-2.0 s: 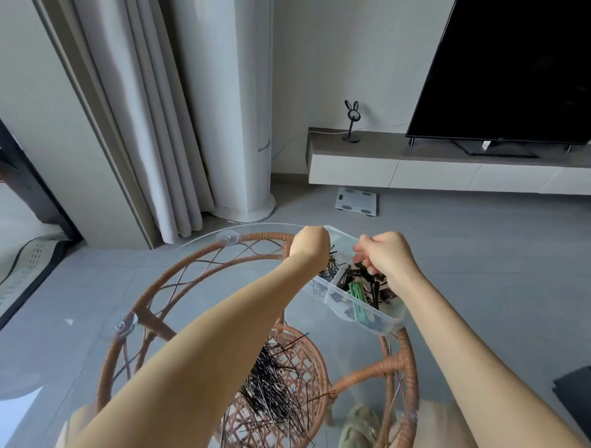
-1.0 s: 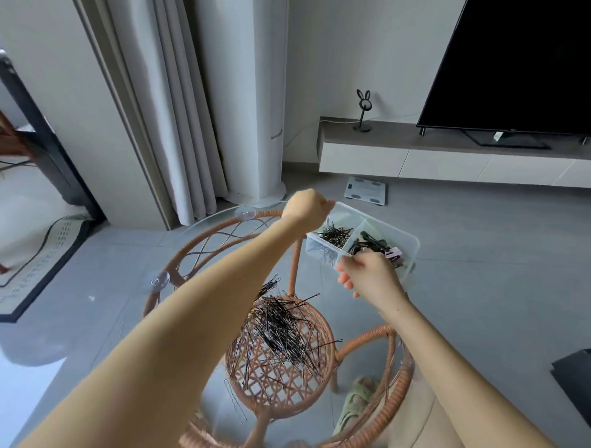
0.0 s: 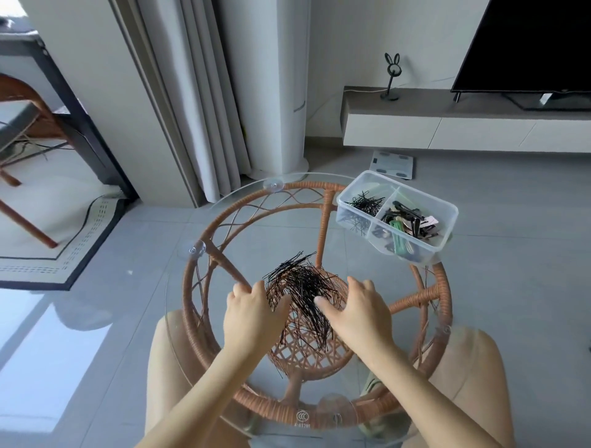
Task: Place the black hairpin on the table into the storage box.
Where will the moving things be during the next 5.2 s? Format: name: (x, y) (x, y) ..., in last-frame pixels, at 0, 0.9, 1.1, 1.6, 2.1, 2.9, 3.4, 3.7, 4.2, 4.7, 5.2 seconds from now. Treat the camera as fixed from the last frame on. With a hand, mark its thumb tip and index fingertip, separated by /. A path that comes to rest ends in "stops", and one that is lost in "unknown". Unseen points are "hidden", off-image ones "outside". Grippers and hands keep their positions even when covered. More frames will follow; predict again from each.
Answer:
clear plastic storage box: (396, 217) (396, 217) (396, 217) (396, 217) (396, 217) (395, 208) (416, 208) (416, 211) (408, 221) stops
bunch of black hairpins: hidden (313, 272) (320, 260) (364, 197) (360, 202) hidden hidden hidden hidden hidden hidden
bunch of black hairpins: hidden (292, 270) (294, 261) (301, 229) (307, 215) (366, 197) hidden hidden hidden hidden hidden
left hand: (287, 292)/(263, 290) (290, 281)/(288, 272) (291, 265)/(287, 256) (300, 224)/(299, 213) (303, 209)/(304, 198) (359, 184)/(355, 187) (344, 208)/(351, 207) (338, 253)/(349, 241) (321, 236)/(322, 221) (312, 274)/(325, 270) (298, 369)/(295, 287)
right hand: (318, 292)/(347, 276) (318, 281)/(325, 267) (328, 265)/(332, 254) (370, 208)/(371, 200) (364, 186)/(366, 187) (380, 218)/(379, 223) (403, 218)/(400, 220) (400, 223)/(400, 227) (379, 231)/(381, 222) (335, 275)/(326, 262) (329, 356)/(343, 277)

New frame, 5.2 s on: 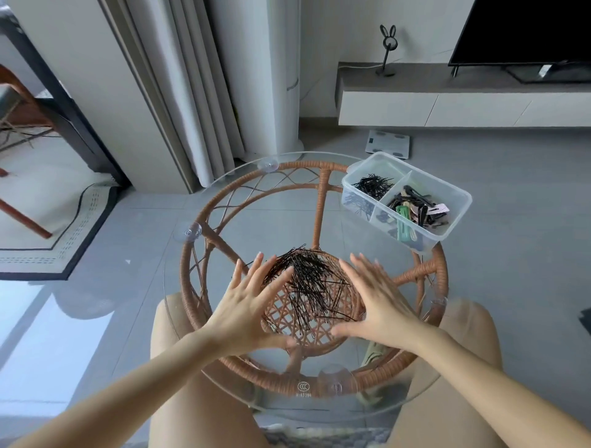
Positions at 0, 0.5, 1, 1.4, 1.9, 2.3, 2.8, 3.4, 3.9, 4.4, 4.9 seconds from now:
bunch of black hairpins: hidden (302, 269) (311, 271) (307, 261) (329, 236) (369, 173) (365, 185) hidden hidden hidden hidden
bunch of black hairpins: hidden (287, 257) (294, 255) (291, 250) (281, 228) (301, 201) (329, 185) (375, 179) (374, 186) hidden hidden
left hand: (298, 344)/(293, 265) (288, 260)/(288, 237) (304, 267)/(278, 270) (284, 261)/(280, 265) (282, 222)/(279, 219) (302, 199)/(300, 196) (328, 182)/(326, 184) (367, 161)/(371, 165) (374, 165)/(367, 174) (363, 169)/(370, 174) (354, 181)/(366, 177)
right hand: (328, 331)/(341, 254) (288, 275)/(295, 235) (296, 282)/(320, 266) (309, 265)/(315, 265) (334, 244)/(346, 262) (373, 183)/(382, 189) (372, 178)/(373, 178) (409, 162)/(398, 155) (408, 197)/(400, 199) (437, 195)/(421, 203) (395, 192)/(397, 199)

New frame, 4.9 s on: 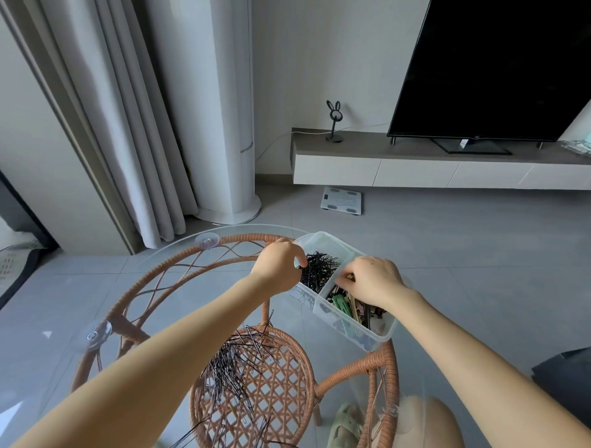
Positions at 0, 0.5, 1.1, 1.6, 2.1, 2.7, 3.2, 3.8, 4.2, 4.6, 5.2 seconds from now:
bunch of black hairpins: hidden hidden hidden hidden hidden hidden (235, 393) (264, 374) (300, 290) (303, 274) hidden
bunch of black hairpins: hidden hidden hidden hidden hidden hidden (224, 380) (204, 360) (222, 318) (270, 278) (319, 279)
left hand: (294, 266)/(307, 260) (294, 273)/(305, 265) (266, 268)/(277, 266) (220, 334)/(229, 315) (168, 416)/(164, 388) (206, 404)/(184, 359) (222, 379)/(203, 386) (200, 367)/(199, 353) (221, 320)/(220, 309) (269, 279)/(268, 273) (314, 265)/(312, 261)
right hand: (338, 275)/(341, 280) (341, 292)/(343, 288) (319, 246)/(327, 243) (246, 345)/(247, 316) (292, 428)/(298, 398) (230, 410)/(268, 371) (236, 402)/(240, 391) (262, 384)/(272, 372) (295, 296)/(295, 303) (307, 255)/(310, 269) (340, 248)/(333, 270)

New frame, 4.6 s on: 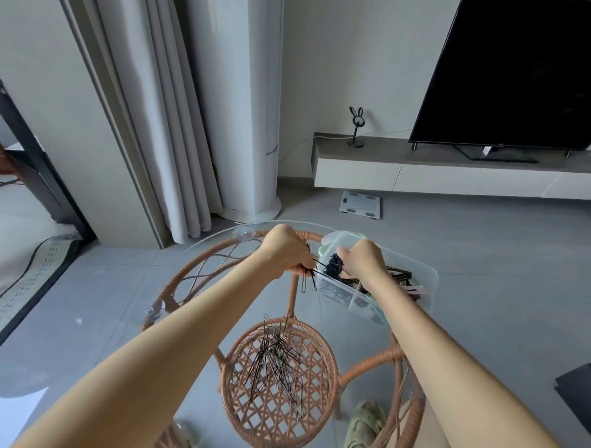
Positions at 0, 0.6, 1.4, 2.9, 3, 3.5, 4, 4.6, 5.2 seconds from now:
bunch of black hairpins: (309, 266) (351, 271) hidden hidden hidden hidden hidden hidden hidden
bunch of black hairpins: hidden hidden (283, 357) (290, 339) (297, 328) (351, 252) (351, 267) hidden hidden
bunch of black hairpins: hidden hidden (262, 361) (259, 343) (264, 332) (316, 263) (338, 268) hidden hidden
left hand: (309, 266)/(307, 262) (347, 258)/(344, 254) (267, 313)/(269, 300) (256, 350)/(255, 355) (262, 341)/(261, 342) (314, 268)/(314, 271) (335, 248)/(335, 253) (265, 303)/(264, 297) (284, 342)/(286, 319)
right hand: (341, 248)/(343, 261) (372, 242)/(365, 262) (307, 315)/(313, 308) (294, 346)/(299, 359) (299, 337)/(302, 344) (350, 265)/(354, 274) (352, 255)/(351, 258) (353, 343)/(357, 326) (320, 381)/(299, 349)

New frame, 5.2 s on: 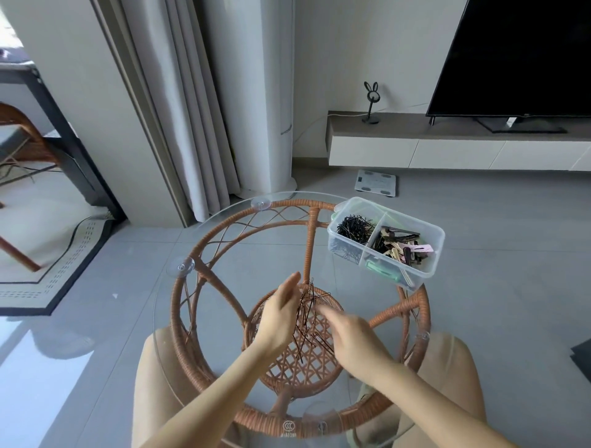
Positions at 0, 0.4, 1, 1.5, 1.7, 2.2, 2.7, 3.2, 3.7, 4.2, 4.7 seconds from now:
small bundle of black hairpins: (307, 319) (303, 321) (310, 314) (304, 323) (308, 321) (308, 281) (346, 206) (359, 223) hidden hidden hidden
few black hairpins: hidden hidden hidden hidden hidden (300, 321) (300, 321) (300, 321) (300, 321) (292, 324) (309, 300)
left hand: (299, 289)/(300, 272) (331, 345)/(287, 316) (302, 323)/(304, 314) (297, 324)/(289, 317) (288, 319)/(294, 314) (298, 282)/(301, 281) (331, 212)/(336, 218) (341, 219)/(349, 218) (303, 236)/(305, 242) (299, 336)/(287, 307) (290, 339)/(285, 304)
right hand: (331, 322)/(312, 296) (313, 285)/(294, 276) (333, 316)/(329, 287) (308, 323)/(306, 311) (312, 315)/(312, 313) (320, 277)/(322, 280) (354, 204)/(353, 207) (373, 214)/(357, 222) (345, 249)/(338, 243) (293, 323)/(289, 315) (311, 298)/(317, 302)

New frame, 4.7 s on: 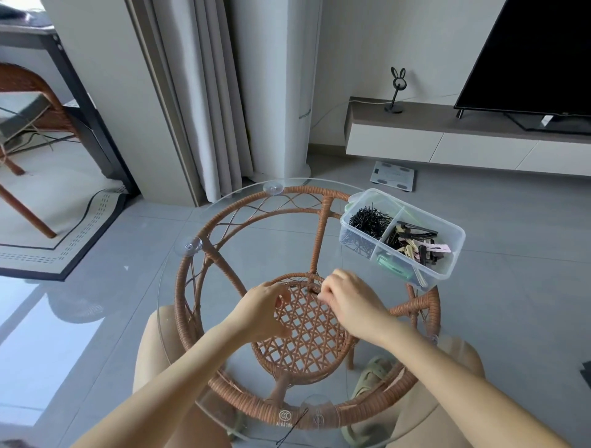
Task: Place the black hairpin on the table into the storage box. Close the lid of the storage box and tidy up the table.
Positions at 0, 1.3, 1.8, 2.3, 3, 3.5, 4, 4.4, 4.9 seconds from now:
clear plastic storage box: (402, 238) (401, 233) (395, 236) (326, 288) (324, 295) stops
green-rimmed lid with flower print: hidden hidden hidden (400, 239) (395, 228) (392, 166) (328, 280) (328, 288) (330, 288)
black hairpin: (292, 428) (280, 434) hidden hidden hidden hidden hidden hidden hidden
left hand: (293, 328)/(291, 293) (305, 398)/(294, 392) (300, 362)/(299, 355) (297, 267)/(299, 271) (299, 250)/(302, 250) (276, 198)/(287, 211) (268, 266)/(262, 270) (273, 266)/(265, 268) (274, 265)/(266, 270)
right hand: (318, 290)/(323, 294) (386, 241)/(394, 239) (397, 270)/(398, 275) (335, 334)/(341, 337) (409, 301)/(423, 283) (444, 208)/(444, 205) (394, 309)/(380, 298) (388, 329)/(377, 317) (387, 287)/(397, 265)

